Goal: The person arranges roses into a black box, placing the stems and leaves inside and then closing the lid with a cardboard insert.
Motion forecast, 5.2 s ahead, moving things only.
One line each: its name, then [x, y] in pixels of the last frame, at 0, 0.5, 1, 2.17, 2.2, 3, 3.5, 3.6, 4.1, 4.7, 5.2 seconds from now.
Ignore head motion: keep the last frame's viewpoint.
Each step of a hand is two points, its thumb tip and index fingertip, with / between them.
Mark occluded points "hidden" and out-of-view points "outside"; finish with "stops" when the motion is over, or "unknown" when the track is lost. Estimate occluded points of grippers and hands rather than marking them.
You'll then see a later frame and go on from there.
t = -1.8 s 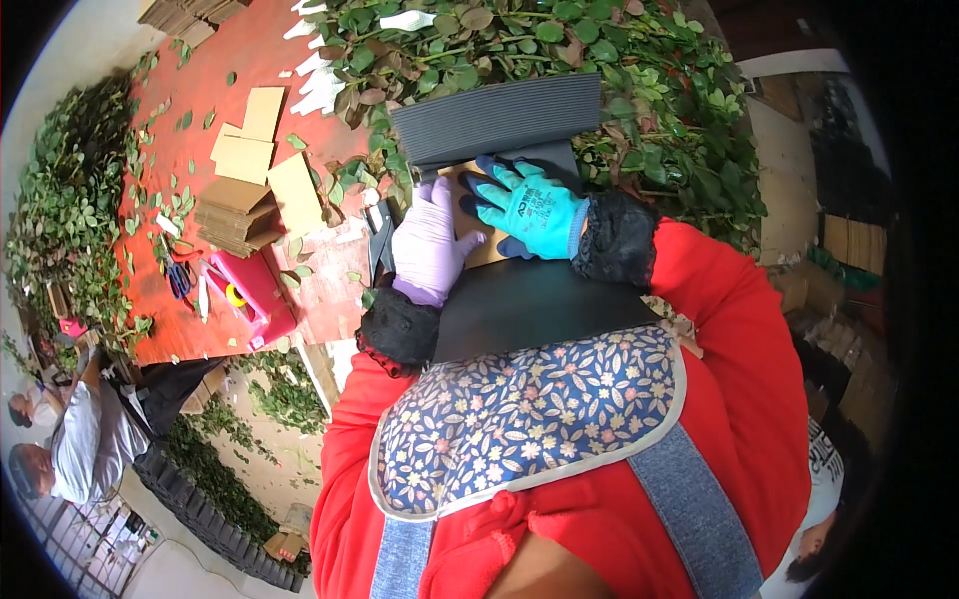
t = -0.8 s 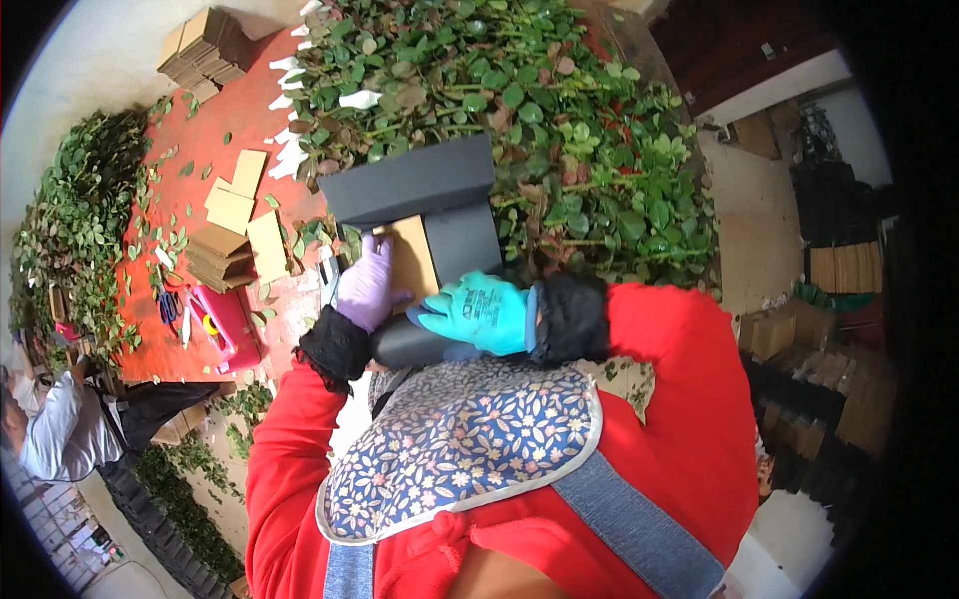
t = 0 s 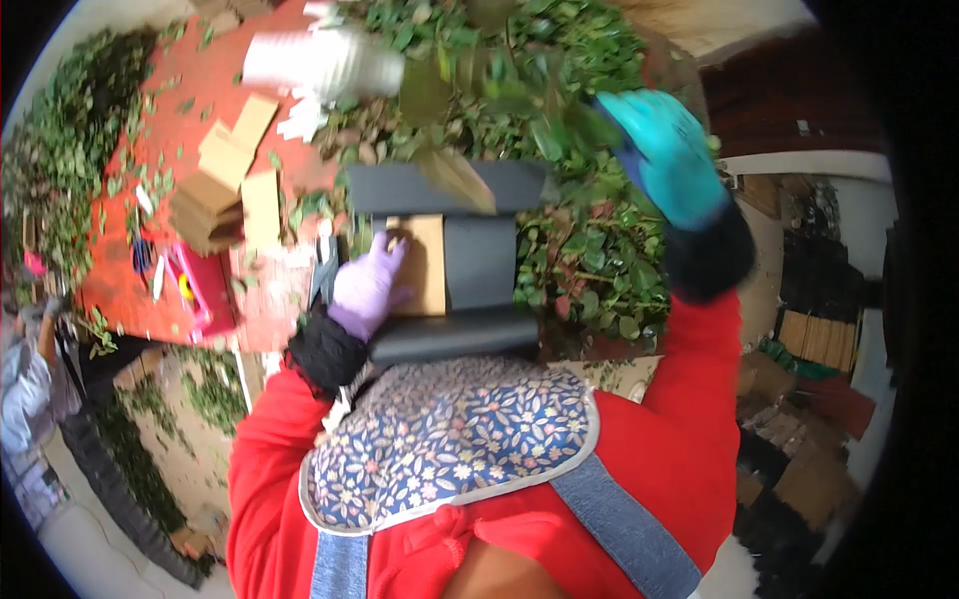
brown cardboard insert: [418, 265] [423, 256] [429, 251] [428, 256] [422, 265] [418, 235] stops
leafy pink rose: [517, 97] [527, 295] [507, 300] [507, 300] [507, 300] [507, 300] [507, 300] [507, 300] [507, 300] hidden hidden
leafy pink rose: hidden hidden hidden [633, 173] [587, 214] [519, 289] [523, 288] [523, 288] [523, 288] hidden hidden
leafy pink rose: hidden hidden hidden hidden hidden hidden hidden [469, 46] [467, 30] [524, 225] [539, 269]
left hand: [402, 292]/[401, 245] [413, 284]/[416, 236] [412, 303]/[414, 242] [415, 303]/[409, 226] [415, 302]/[409, 225] [425, 295]/[423, 283] [420, 295]/[429, 283] [420, 296]/[427, 285] [421, 301]/[424, 282] [415, 261]/[430, 240] [413, 301]/[422, 273]
right hand: [620, 130]/[602, 99] [566, 282]/[560, 295] [569, 163]/[555, 134] [705, 215]/[688, 187] [660, 223]/[641, 200] [548, 293]/[544, 287] [482, 38]/[485, 34] [468, 45]/[474, 38] [511, 47]/[506, 36] [593, 220]/[571, 200] [584, 269]/[582, 262]

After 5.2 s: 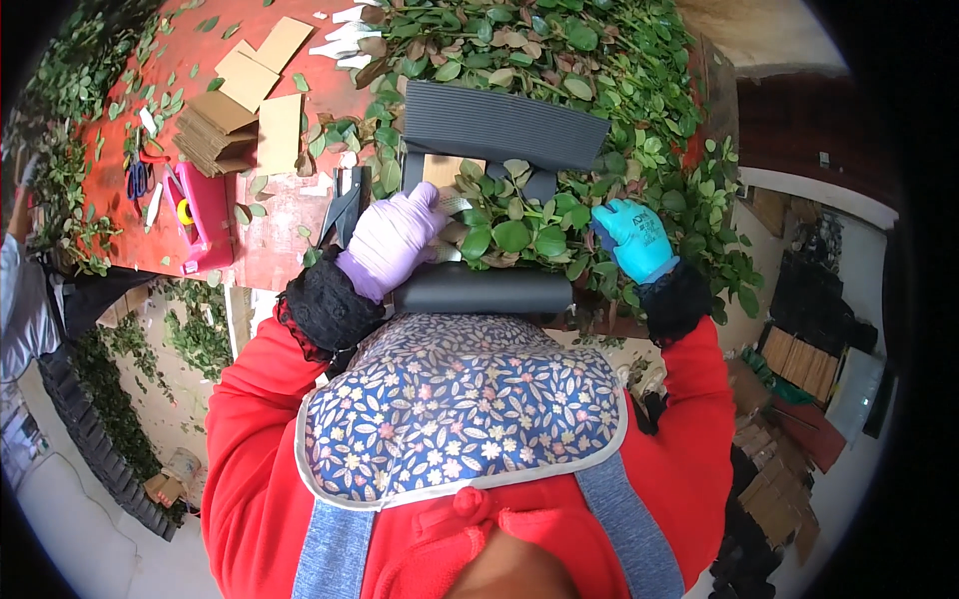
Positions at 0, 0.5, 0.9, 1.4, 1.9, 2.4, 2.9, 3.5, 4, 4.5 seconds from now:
leafy pink rose: [562, 228] [528, 219] [536, 217] [558, 227] stops
leafy pink rose: hidden hidden hidden hidden outside outside [531, 120] [571, 196] [555, 198] [555, 198]
left hand: [427, 249]/[440, 220] [426, 254]/[442, 218] [431, 239]/[462, 208] [429, 256]/[459, 210] [455, 233]/[460, 209] [439, 254]/[450, 204] [433, 229]/[451, 202] [441, 244]/[457, 198] [451, 221]/[457, 186] [454, 231]/[458, 216]
right hand: [603, 235]/[601, 227] [570, 215]/[550, 173] [488, 226]/[482, 194] [550, 98]/[525, 76] outside outside [627, 123]/[594, 96] [609, 209]/[596, 196] [601, 47]/[569, 24] outside

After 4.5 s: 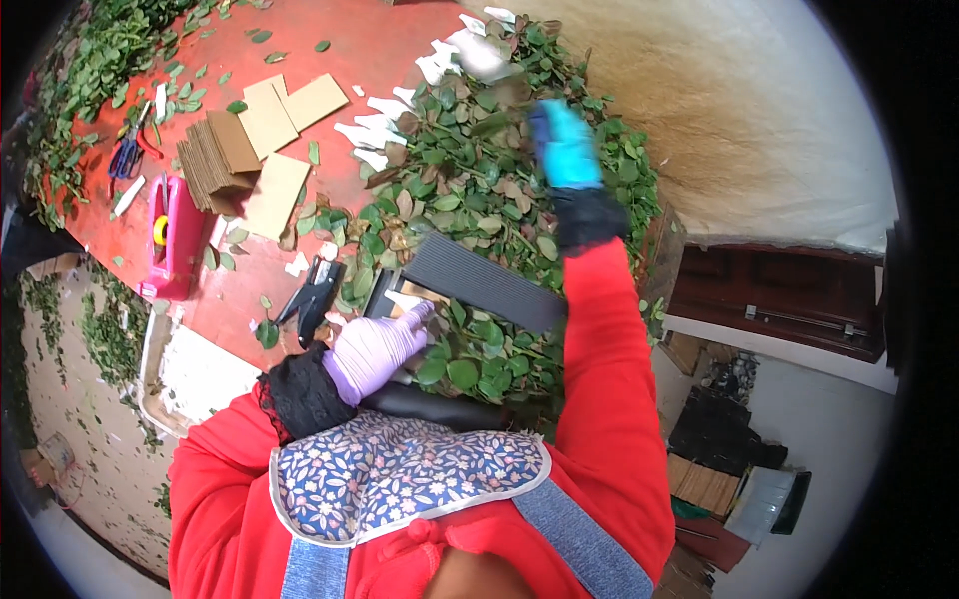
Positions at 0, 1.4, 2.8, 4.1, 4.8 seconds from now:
leafy pink rose: [494, 367] [494, 367] [494, 367] [494, 367] [438, 339]
leafy pink rose: [532, 112] [506, 332] [492, 333] [493, 324] [481, 328]
white net bud sleeves: hidden [416, 278] [411, 283] [381, 285] [333, 294]
left hand: [407, 349]/[415, 336] [378, 354]/[415, 317] [372, 308]/[405, 297] [374, 269]/[370, 276] [330, 282]/[330, 284]
right hand: [539, 119]/[535, 109] [453, 309]/[455, 296] [446, 306]/[453, 301] [445, 317]/[444, 306] [435, 332]/[441, 320]

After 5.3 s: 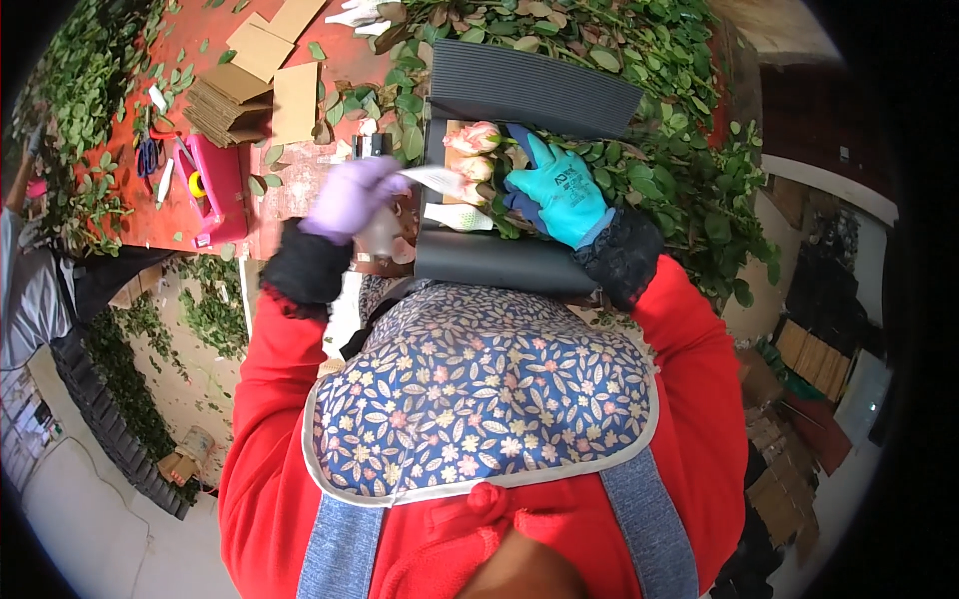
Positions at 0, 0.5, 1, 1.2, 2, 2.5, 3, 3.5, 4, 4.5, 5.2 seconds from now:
leafy pink rose: [512, 202] [512, 202] [512, 202] [512, 202] [512, 202] [512, 202] [502, 178] [522, 195] stops
leafy pink rose: [562, 154] [557, 144] [557, 144] [557, 144] [557, 144] [557, 144] [557, 144] [557, 144] [557, 144] [559, 147] [546, 139]
white net bud sleeves: [420, 183] [448, 196] [433, 202] [303, 262] hidden hidden hidden hidden hidden hidden hidden
left hand: [404, 180]/[402, 170] [440, 221]/[445, 206] [415, 213]/[413, 200] [297, 281]/[291, 279] [431, 226]/[460, 215] [443, 232]/[459, 223] [467, 218]/[452, 199] [463, 208]/[475, 185] [461, 210]/[478, 171] stops
right hand: [519, 198]/[511, 171] [559, 196]/[540, 152] [503, 224]/[510, 219] [501, 229]/[506, 220] [513, 220]/[508, 212] [495, 202]/[508, 197] [501, 199]/[496, 182] [512, 172]/[516, 146] [525, 175]/[509, 142] [512, 147]/[515, 122] [500, 133]/[507, 132]

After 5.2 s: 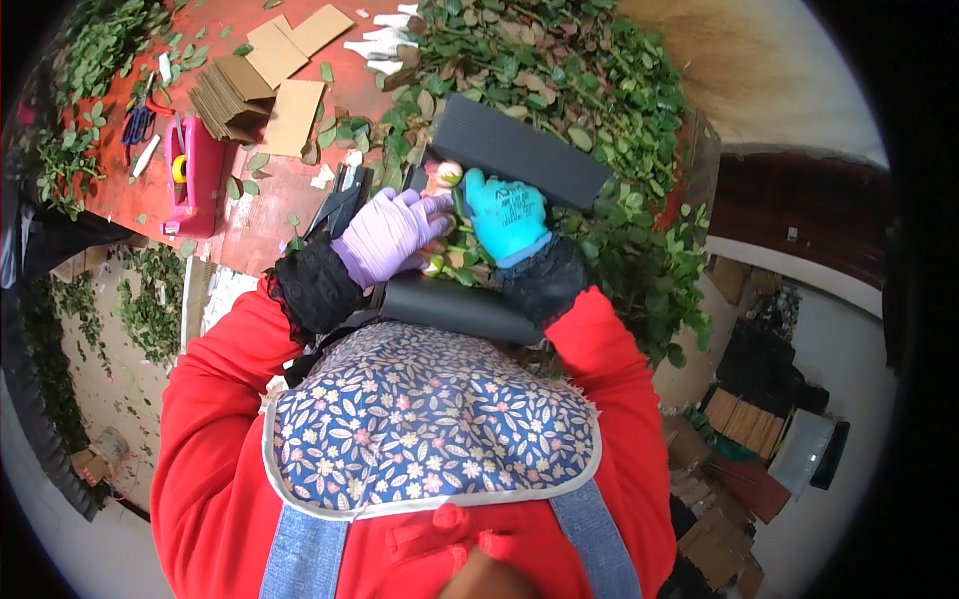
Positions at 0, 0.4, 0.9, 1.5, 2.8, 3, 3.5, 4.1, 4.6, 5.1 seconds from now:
black corrugated wrapping sheet: [509, 165] [509, 165] [509, 165] [509, 165] [509, 165] [509, 165] [509, 165] [482, 321] [494, 229] [480, 227]
leafy pink rose: [517, 202] [521, 207] [512, 214] [504, 218] [502, 206] [507, 204] [516, 203] [543, 234] hidden hidden
right hand: [476, 190]/[483, 190] [474, 189]/[486, 188] [473, 196]/[477, 185] [474, 202]/[470, 185] [469, 186]/[465, 162] [477, 188]/[472, 164] [488, 189]/[486, 173] [532, 350]/[533, 305] [539, 193]/[548, 198] [465, 229]/[465, 186]

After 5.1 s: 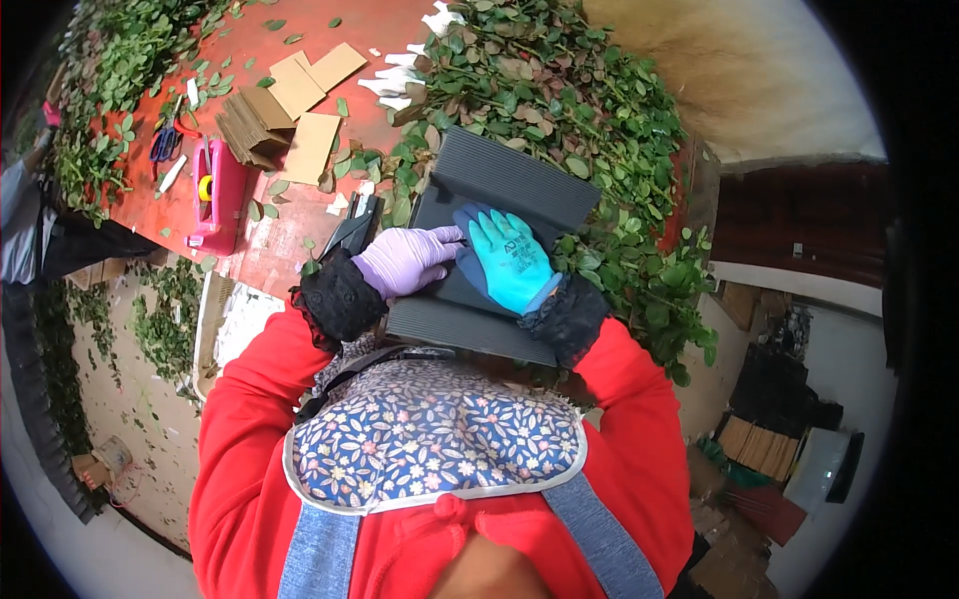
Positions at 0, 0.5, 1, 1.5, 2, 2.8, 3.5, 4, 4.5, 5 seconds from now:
black corrugated wrapping sheet: [479, 255] [472, 258] [502, 259] [503, 253] [496, 259] [500, 265] [502, 261] [493, 264] stops
brown cardboard insert: [310, 148] [320, 140] [441, 248] [466, 246] [456, 254] [455, 251] [458, 249] stops
leafy rose with white net sleeve: hidden hidden hidden hidden hidden hidden hidden hidden [485, 77] [519, 119]
left hand: [439, 275]/[458, 252] [333, 166]/[304, 146] [415, 261]/[421, 237] [449, 257]/[443, 244] [430, 232]/[421, 217] [436, 236]/[427, 219] [444, 268]/[451, 217] [430, 265]/[443, 223] [433, 284]/[454, 237] [436, 279]/[453, 227]
right hand: [467, 258]/[467, 217] [474, 266]/[469, 222] [485, 278]/[474, 235] [502, 268]/[507, 228] [458, 290]/[465, 231] [461, 293]/[462, 236] [462, 294]/[465, 238] [512, 144]/[512, 132] [516, 80]/[507, 76] [542, 126]/[536, 114]

